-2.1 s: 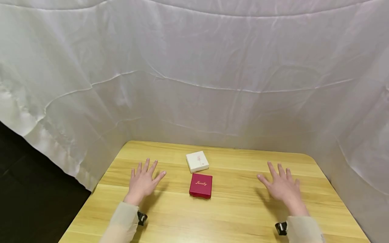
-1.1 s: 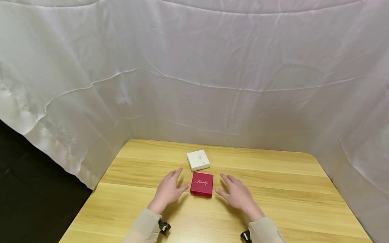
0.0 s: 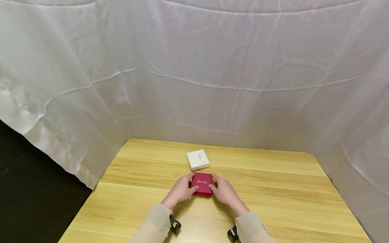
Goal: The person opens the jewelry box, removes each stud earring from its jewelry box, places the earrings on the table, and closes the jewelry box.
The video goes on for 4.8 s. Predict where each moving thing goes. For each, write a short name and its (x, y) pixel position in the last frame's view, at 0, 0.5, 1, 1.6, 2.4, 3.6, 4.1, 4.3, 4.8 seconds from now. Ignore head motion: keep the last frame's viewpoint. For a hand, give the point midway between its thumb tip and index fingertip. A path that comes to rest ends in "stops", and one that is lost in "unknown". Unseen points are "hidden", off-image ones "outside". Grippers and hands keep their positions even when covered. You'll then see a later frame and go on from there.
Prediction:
red jewelry box lid with gold lettering: (202, 182) (204, 186) (210, 193) (212, 198) stops
red jewelry box base with black insert: (202, 186) (204, 190) (210, 197) (212, 201) stops
left hand: (198, 179) (199, 186) (203, 193) (205, 198) stops
right hand: (211, 179) (214, 182) (219, 188) (221, 194) (214, 197) stops

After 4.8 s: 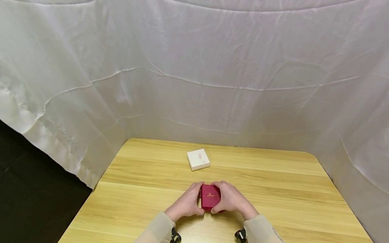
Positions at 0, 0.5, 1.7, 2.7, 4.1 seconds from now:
red jewelry box lid with gold lettering: (212, 196) (212, 195) (212, 196) (212, 196) (222, 191)
right hand: (212, 198) (212, 198) (212, 199) (212, 198) (222, 193)

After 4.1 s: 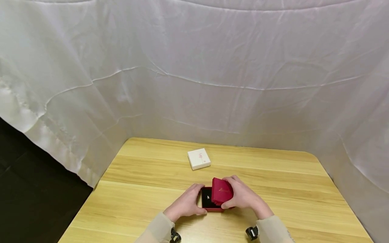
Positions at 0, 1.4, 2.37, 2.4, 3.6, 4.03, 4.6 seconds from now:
red jewelry box lid with gold lettering: (222, 190) (244, 171) stops
right hand: (222, 192) (244, 173) (244, 172) (244, 171) (219, 194) (217, 196) (217, 197)

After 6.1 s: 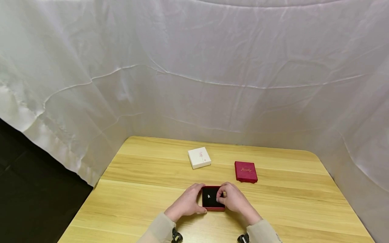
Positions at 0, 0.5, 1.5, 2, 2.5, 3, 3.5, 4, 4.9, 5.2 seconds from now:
small silver stud earring: (217, 198) (221, 198) (257, 197) (270, 199) stops
right hand: (218, 199) (223, 198) (259, 197) (272, 199) (273, 199) (275, 194) (249, 191) (221, 196) (211, 196) (210, 197)

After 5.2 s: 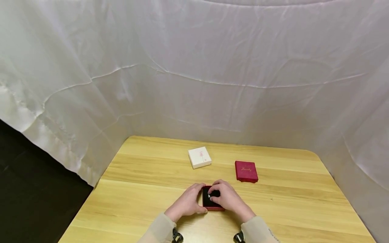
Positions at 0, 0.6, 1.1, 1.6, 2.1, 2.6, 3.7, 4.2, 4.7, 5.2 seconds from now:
small silver stud earring: (209, 196) (209, 196) (209, 196) (209, 197) (210, 197) (222, 195) (272, 195) (276, 199) (275, 199) hidden
right hand: (210, 196) (210, 196) (210, 197) (210, 197) (212, 198) (223, 194) (274, 195) (278, 199) (278, 199) (275, 195)

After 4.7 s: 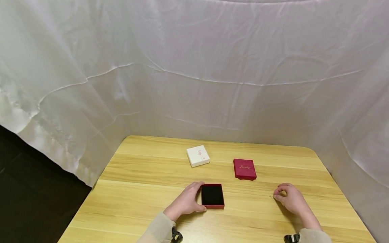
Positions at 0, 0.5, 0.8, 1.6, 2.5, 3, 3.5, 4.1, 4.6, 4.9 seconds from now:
red jewelry box lid with gold lettering: (244, 168) (244, 168) (244, 168) (244, 168) (245, 168) (243, 169) (239, 169) (225, 170) (219, 173) (218, 175)
left hand: (207, 195) (206, 195) (206, 195) (206, 196) (207, 195) (207, 195) (208, 190) (211, 173) stops
right hand: (276, 196) (273, 192) (267, 185) (249, 169) (248, 170) (247, 171) (242, 171) (230, 172) (223, 174) (222, 177)

